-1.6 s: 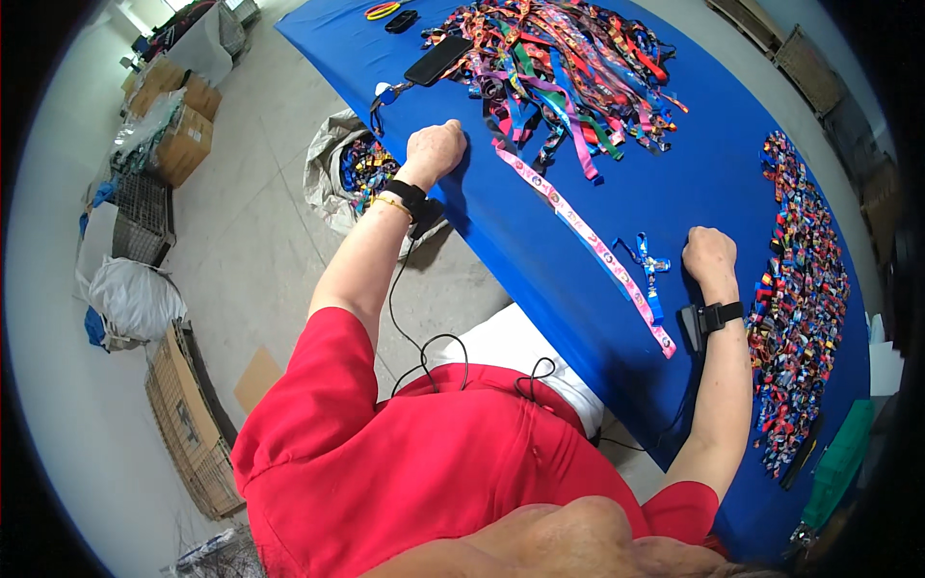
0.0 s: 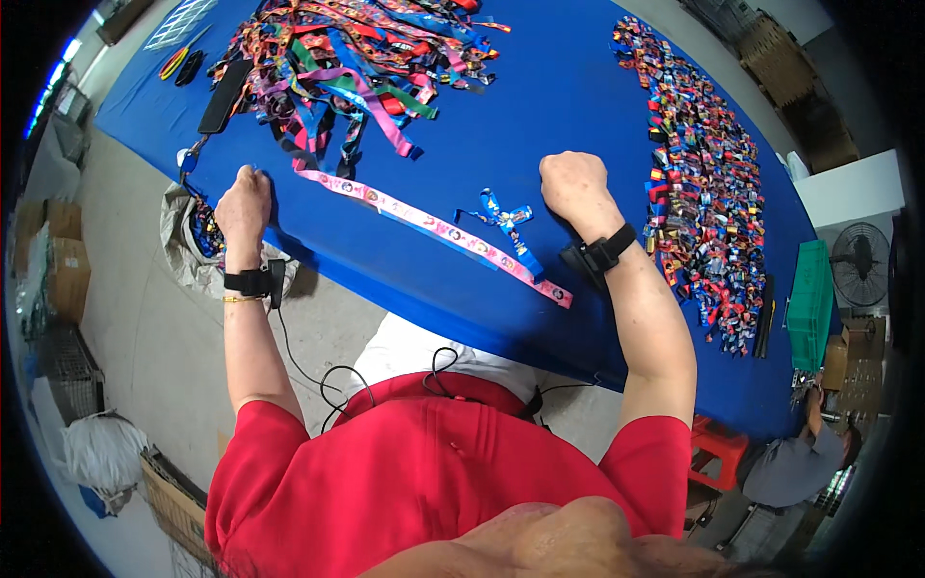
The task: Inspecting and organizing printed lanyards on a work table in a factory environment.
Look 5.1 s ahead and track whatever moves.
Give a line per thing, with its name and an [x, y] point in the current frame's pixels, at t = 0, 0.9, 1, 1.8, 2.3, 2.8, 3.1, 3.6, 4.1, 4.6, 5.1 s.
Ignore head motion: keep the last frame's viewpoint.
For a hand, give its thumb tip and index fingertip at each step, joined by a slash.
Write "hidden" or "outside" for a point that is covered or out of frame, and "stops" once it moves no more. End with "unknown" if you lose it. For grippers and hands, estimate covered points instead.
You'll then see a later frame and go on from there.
folded blue printed lanyard: [506, 221] [506, 221] [506, 221] [506, 221] [506, 221] [506, 221] [506, 221] [505, 214] [484, 196] [531, 162] [558, 135]
left hand: [260, 172]/[250, 178] [259, 168]/[249, 177] [259, 167]/[249, 176] [260, 164]/[250, 169] [258, 164]/[248, 171] [274, 173]/[258, 183] [403, 211]/[384, 211] [467, 202]/[462, 195] [471, 208]/[466, 200] [512, 155]/[505, 145] [558, 122]/[552, 123]
right hand: [558, 179]/[553, 181] [549, 162]/[567, 183] [549, 165]/[568, 186] [548, 246]/[558, 254] [533, 257]/[539, 256] [529, 259]/[537, 259] [511, 251]/[523, 247] [531, 214]/[541, 209] [498, 197]/[499, 189] [542, 142]/[548, 141] [567, 123]/[570, 125]

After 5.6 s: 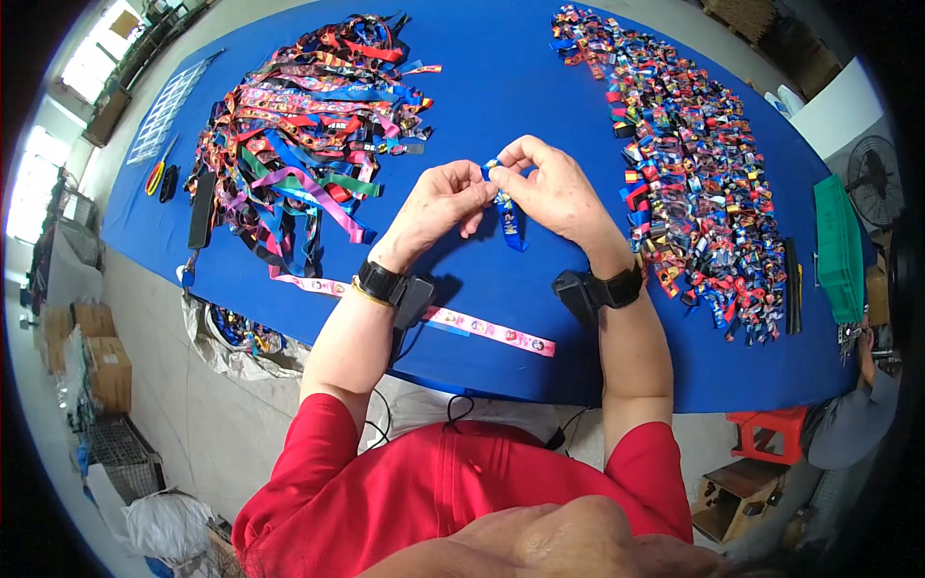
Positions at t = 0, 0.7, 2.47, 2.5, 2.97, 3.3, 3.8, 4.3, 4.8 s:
folded blue printed lanyard: [500, 188] [500, 185] [498, 193] [499, 192] [482, 176] [487, 174] [486, 177] [489, 182] [483, 185]
left hand: [494, 184]/[489, 194] [492, 188]/[490, 194] [494, 193]/[485, 202] [495, 192]/[485, 201] [474, 171]/[469, 186] [475, 172]/[472, 182] [478, 176]/[473, 186] [484, 180]/[475, 191] [484, 183]/[473, 190]

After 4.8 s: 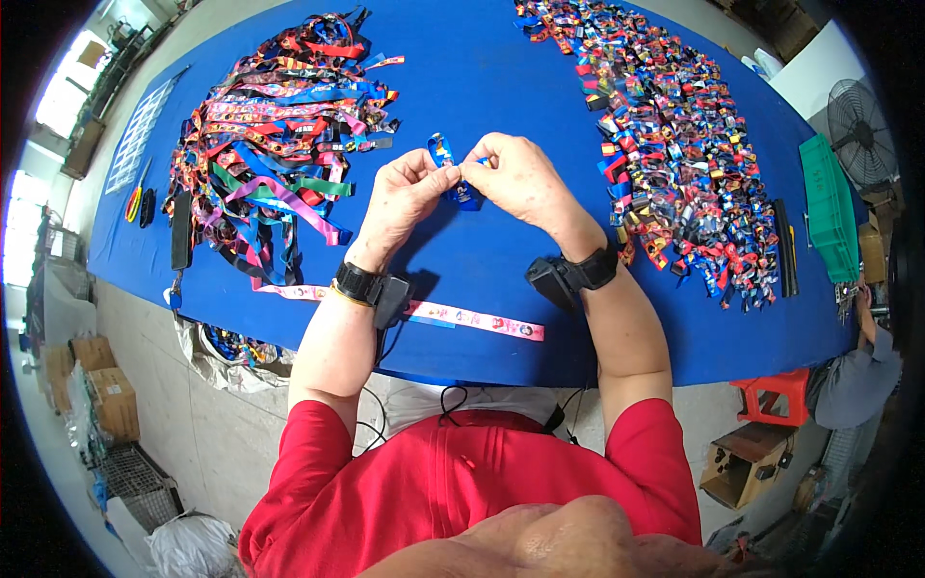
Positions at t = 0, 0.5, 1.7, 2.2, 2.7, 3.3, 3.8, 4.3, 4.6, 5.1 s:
left hand: [454, 171]/[444, 179] [452, 170]/[443, 179] [441, 179]/[439, 174] [461, 171]/[457, 168] [465, 176]/[441, 187] [470, 198]/[443, 190] [470, 196]/[446, 186] [469, 183]/[453, 189] [473, 182]/[463, 189] [469, 176]/[455, 180]
right hand: [469, 167]/[477, 171] [460, 168]/[468, 169] [460, 176]/[471, 179] [471, 159]/[475, 157] [442, 218]/[424, 208] [444, 224]/[422, 214] [445, 215]/[432, 205] [462, 180]/[466, 168] [473, 170]/[483, 162] [473, 177]/[481, 170]

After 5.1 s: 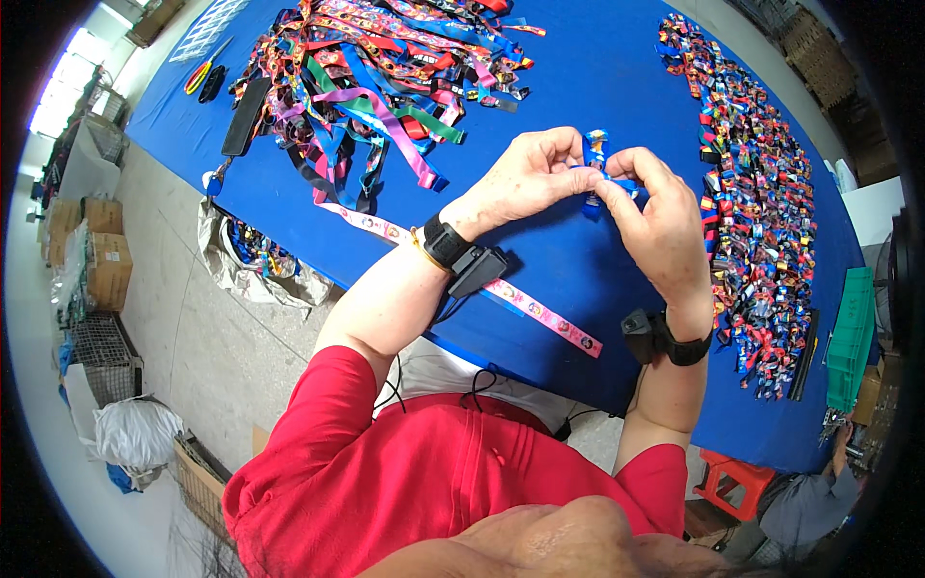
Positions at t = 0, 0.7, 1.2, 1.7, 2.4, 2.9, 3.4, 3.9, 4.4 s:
folded blue printed lanyard: [598, 172] [629, 162] [663, 147] [690, 124] [692, 81] [691, 74] [688, 71] stops
left hand: [603, 177]/[585, 175] [587, 163]/[582, 162] [573, 145]/[564, 152] [574, 146]/[563, 150] [562, 167]/[556, 170] [560, 176]/[553, 181] stops
right hand: [612, 182]/[621, 179] [640, 164]/[646, 156] [673, 150]/[681, 145] [701, 129]/[707, 127] [702, 89]/[702, 89] [704, 87]/[703, 81] stops

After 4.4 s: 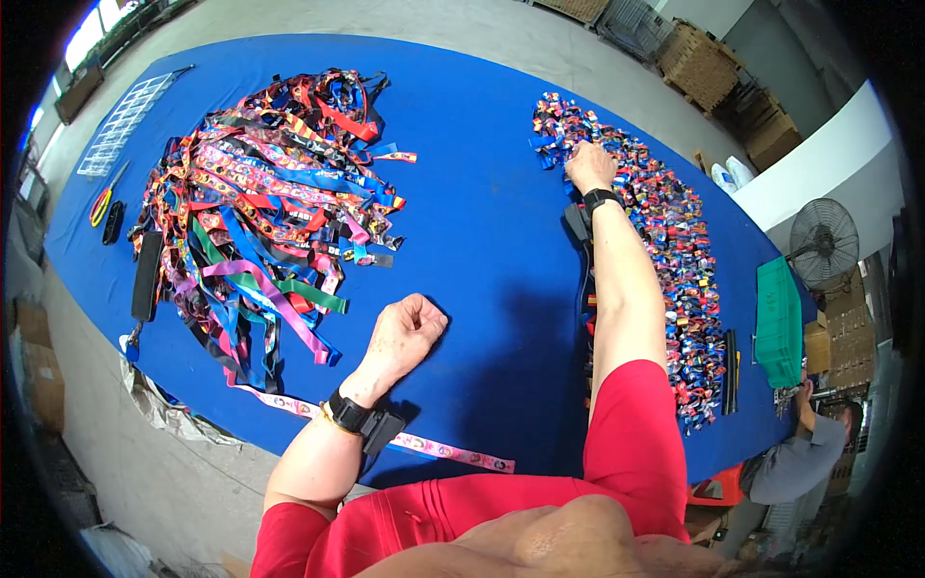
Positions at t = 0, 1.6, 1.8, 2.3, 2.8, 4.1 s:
left hand: [442, 319]/[436, 325] [464, 306]/[453, 310] [472, 313]/[459, 318] [397, 403]/[388, 415] outside [170, 573]/outside
right hand: [578, 159]/[579, 154] [534, 230]/[534, 228] [534, 230]/[535, 228] [528, 231]/[527, 228] stops

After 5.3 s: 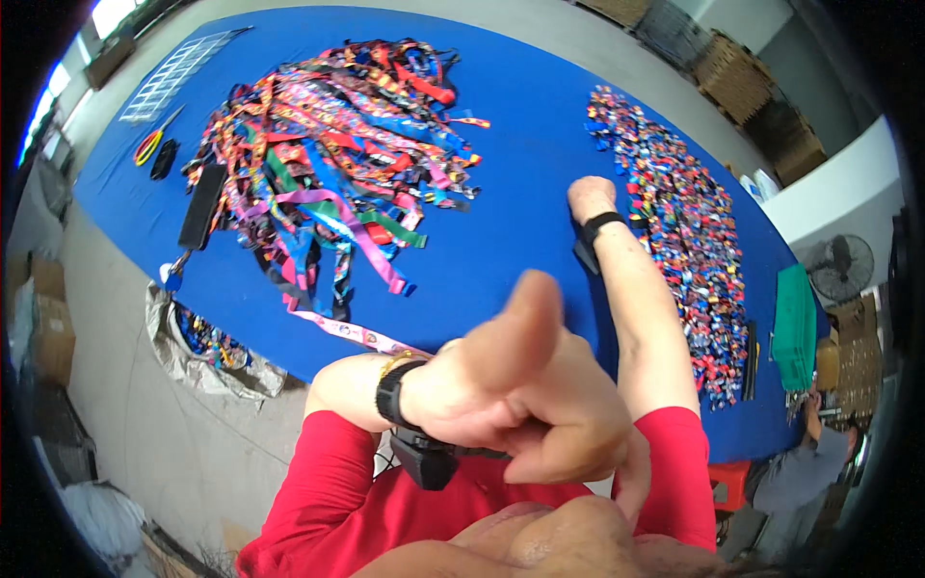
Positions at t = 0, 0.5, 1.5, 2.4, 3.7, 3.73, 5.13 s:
left hand: [459, 247]/[504, 472] [680, 358]/[556, 491] [577, 364]/[502, 504] [374, 539]/[463, 489] outside/[442, 531] outside/[438, 536] [625, 274]/[586, 283]
right hand: [582, 203]/[581, 203] [585, 209]/[583, 204] [587, 201]/[586, 199] [578, 207]/[576, 205] [593, 261]/[591, 258] [590, 268]/[590, 265] [615, 450]/[619, 413]

